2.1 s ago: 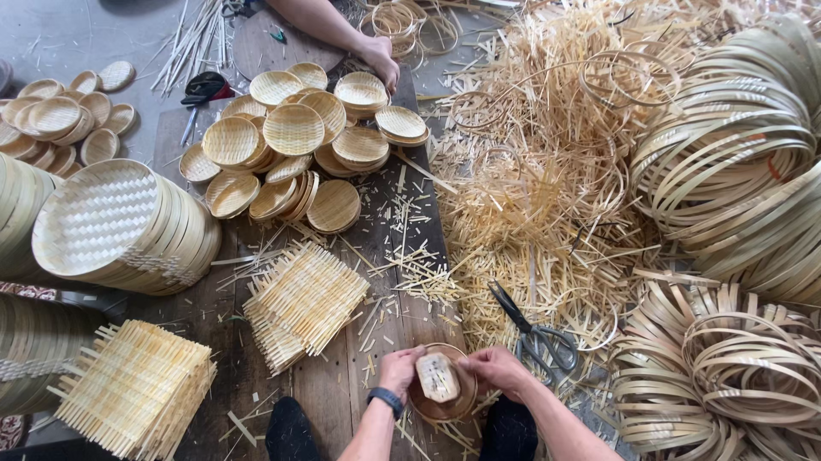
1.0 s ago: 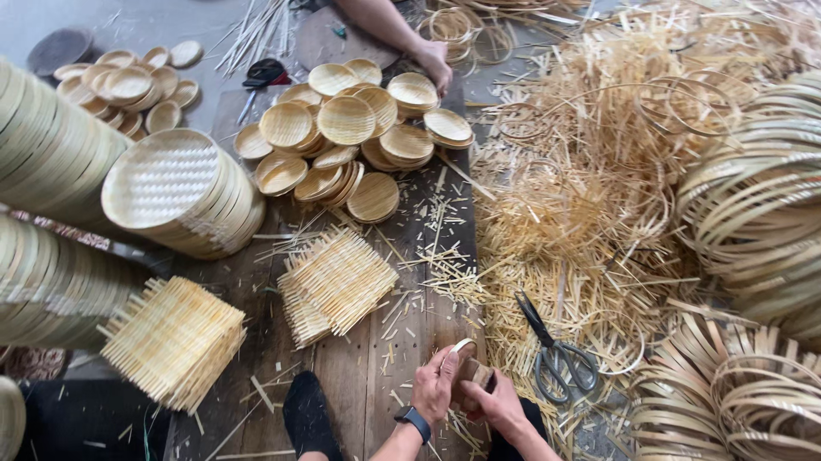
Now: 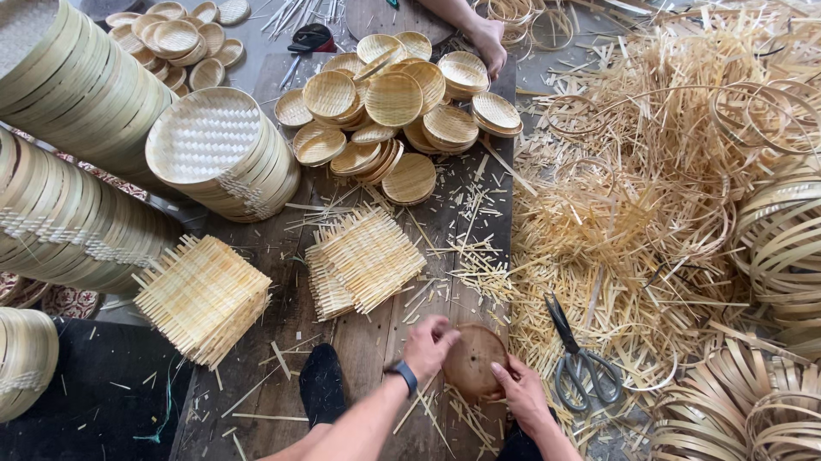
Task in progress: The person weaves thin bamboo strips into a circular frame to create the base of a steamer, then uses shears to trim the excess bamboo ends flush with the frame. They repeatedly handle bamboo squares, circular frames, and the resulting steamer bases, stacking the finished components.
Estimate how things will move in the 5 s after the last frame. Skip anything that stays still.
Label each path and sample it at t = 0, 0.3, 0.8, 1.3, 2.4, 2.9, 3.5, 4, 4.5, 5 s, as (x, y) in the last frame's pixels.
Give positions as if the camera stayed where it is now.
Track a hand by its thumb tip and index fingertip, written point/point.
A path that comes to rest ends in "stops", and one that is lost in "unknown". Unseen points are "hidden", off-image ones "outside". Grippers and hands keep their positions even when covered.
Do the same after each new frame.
woven bamboo mat piece: (371, 257) (368, 252) (382, 279) (347, 265) (465, 354) (481, 351) stops
thin bamboo ring: hidden hidden hidden hidden hidden hidden (680, 342) outside outside (490, 390)
left hand: (453, 335)/(445, 323) (373, 279)/(371, 264) (355, 307)/(363, 288) (355, 326)/(342, 295) (434, 355)/(410, 332) (440, 346)/(428, 328) (403, 320)/(392, 304) (536, 399)/(544, 410) (464, 348)/(471, 410) (455, 325)/(456, 345)
right hand: (493, 364)/(490, 355) (493, 361)/(487, 366) (518, 362)/(507, 360) (509, 373)/(502, 375) (493, 367)/(496, 361) (566, 364)/(570, 358) (646, 345)/(653, 345) (568, 426)/(568, 417) (491, 414)/(494, 415) (550, 362)/(527, 376)

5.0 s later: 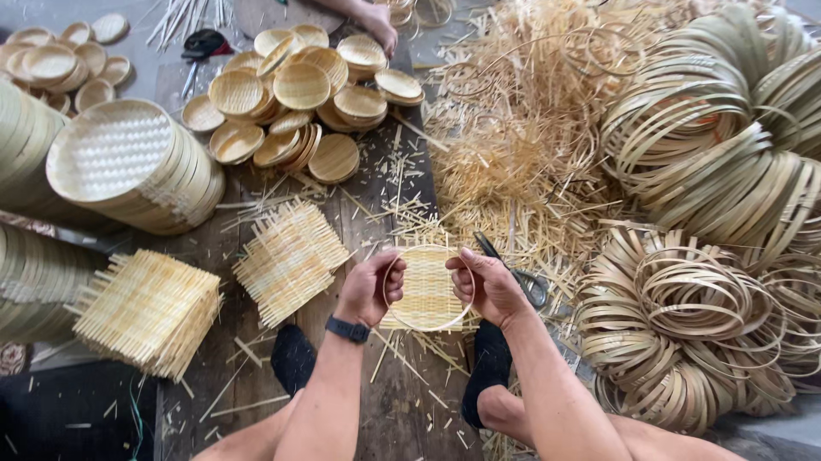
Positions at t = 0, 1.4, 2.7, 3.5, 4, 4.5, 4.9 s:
left hand: (388, 247)/(394, 263) (395, 286)/(388, 285) (405, 279)/(402, 275) (431, 253)/(431, 258) (435, 258)/(426, 265) (410, 268)/(408, 273) (417, 264)/(406, 257)
right hand: (467, 252)/(454, 269) (447, 282)/(451, 278) (449, 285)/(454, 295) (443, 271)/(454, 275) (444, 262)/(454, 264) (417, 256)/(427, 262) (431, 244)/(436, 243)

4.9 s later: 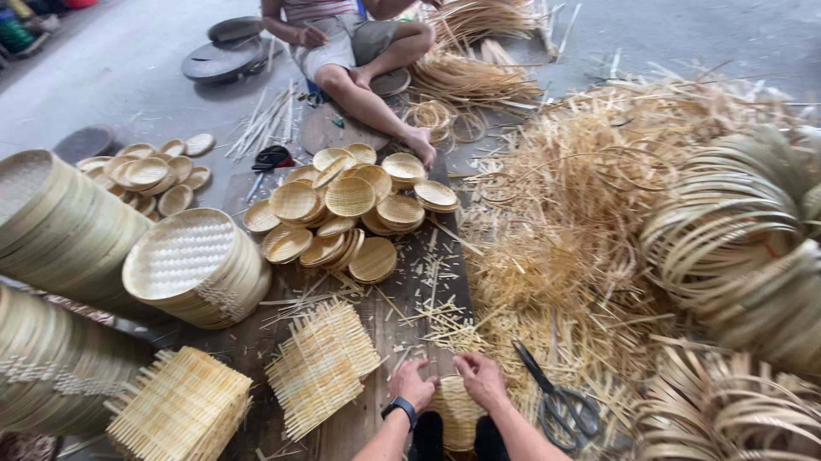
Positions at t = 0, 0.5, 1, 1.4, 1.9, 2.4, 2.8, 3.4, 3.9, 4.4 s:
round wooden mold with block handle: hidden (467, 409) (456, 402) (461, 406) (460, 415) (459, 410) (454, 417) stops
large metal shears: (552, 392) (552, 397) (532, 408) (530, 441) (517, 431) (527, 424) (517, 433) (503, 423) (506, 425) (513, 426)
left hand: (442, 377)/(430, 368) (461, 449)/(464, 436) (471, 424)/(462, 383) (467, 433)/(457, 390) (461, 439)/(457, 396) (468, 434)/(447, 393) (455, 439)/(457, 399) (469, 445)/(465, 414) (451, 450)/(469, 422) (456, 438)/(450, 394)
right hand: (456, 358)/(462, 356) (582, 430)/(586, 432) (540, 440)/(550, 424) (525, 450)/(547, 454) (533, 431)/(541, 429) (539, 431)/(549, 427) (533, 438)/(541, 432) (521, 439)/(534, 419) (529, 432)/(537, 430) (539, 434)/(541, 431)

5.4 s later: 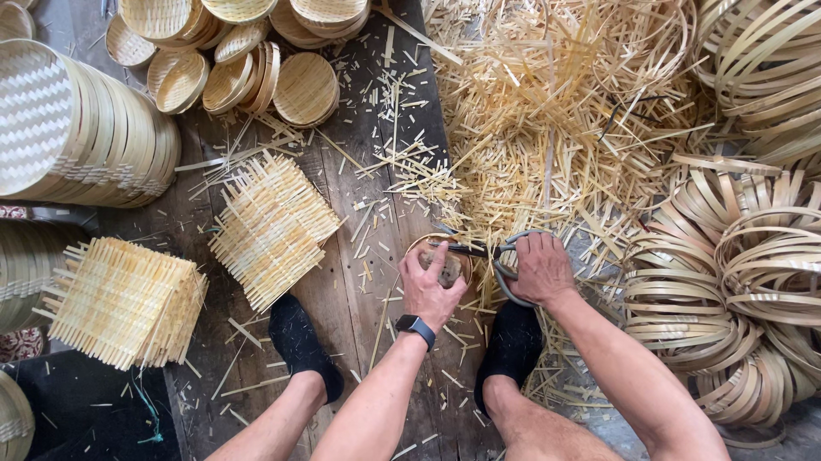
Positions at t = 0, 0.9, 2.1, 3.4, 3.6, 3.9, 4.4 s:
round wooden mold with block handle: (441, 265) (437, 265) (469, 279) (455, 268) (472, 286) (472, 277) (479, 283)
woven bamboo mat piece: (439, 262) (435, 261) (466, 255) (448, 252) (456, 261) (448, 259) outside
thin bamboo ring: (439, 265) (434, 263) (469, 256) (447, 255) (453, 263) (444, 264) outside
large metal shears: (494, 254) (502, 252) (580, 217) stops
left hand: (459, 278)/(444, 240) (448, 285)/(426, 242) (454, 236)/(451, 230) (423, 271)/(423, 255) (458, 269)/(456, 250) (419, 237)/(427, 235) (383, 207)/(395, 219)
right hand: (514, 268)/(527, 250) (527, 266)/(536, 265) (486, 252)/(490, 249) (486, 262)/(485, 265) (457, 287)/(472, 275) (475, 287)/(478, 275) (493, 280)/(483, 264)

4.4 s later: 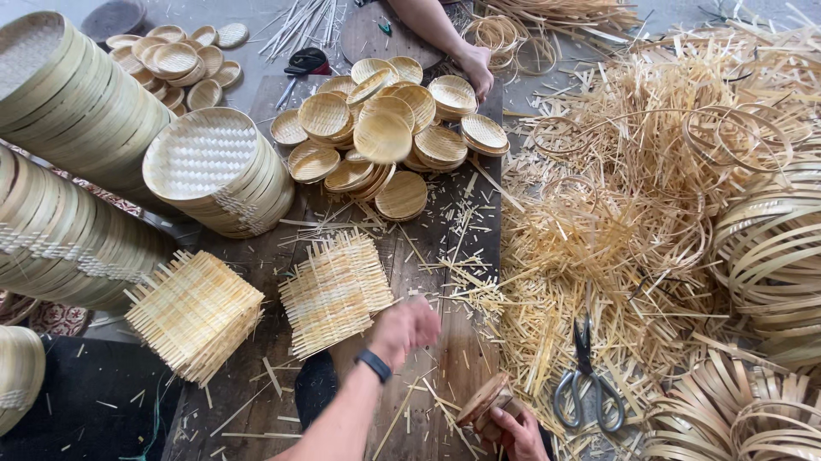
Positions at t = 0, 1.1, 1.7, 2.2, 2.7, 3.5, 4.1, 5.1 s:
round wooden mold with block handle: (486, 403) (453, 368) hidden hidden hidden hidden hidden hidden
woven bamboo mat piece: (340, 283) (410, 318) (441, 368) (438, 357) (455, 367) stops
thin bamboo ring: hidden hidden hidden hidden outside outside (483, 403) (458, 370)
left hand: (425, 310)/(428, 323) (410, 359)/(416, 347) (412, 370)/(408, 364) (408, 354)/(394, 340) (478, 359)/(477, 352) (488, 378)/(502, 433) (449, 348)/(461, 384) (426, 325)/(428, 335)
right hand: (498, 406)/(489, 390) (505, 366)/(489, 367) (473, 378)/(477, 376) (735, 437)/(744, 427) outside (494, 459)/(493, 446) (483, 393)/(492, 380) (497, 359)/(490, 363)

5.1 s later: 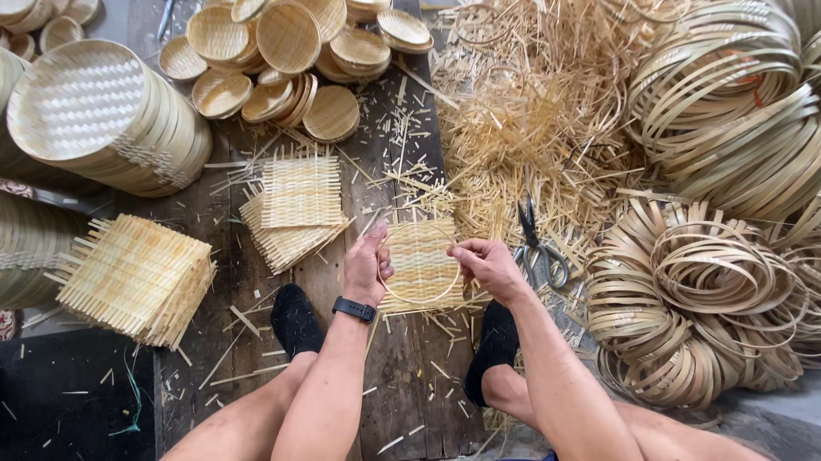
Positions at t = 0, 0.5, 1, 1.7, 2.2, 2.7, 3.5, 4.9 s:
thin bamboo ring: (419, 266) (420, 270) (418, 275) (422, 277) (430, 277) (429, 274) (426, 275) (436, 257)
left hand: (380, 232)/(384, 242) (390, 266)/(385, 263) (389, 275)/(385, 270) (394, 277)/(388, 272) (428, 247)/(429, 243) (426, 243)/(426, 241) (422, 243)/(409, 237) (441, 284)/(429, 250)
right hand: (453, 247)/(447, 253) (447, 263)/(452, 259) (445, 268)/(451, 264) (450, 270)/(456, 267) (425, 302)/(425, 311) (423, 297)/(423, 308) (439, 234)/(445, 236) (527, 276)/(549, 259)

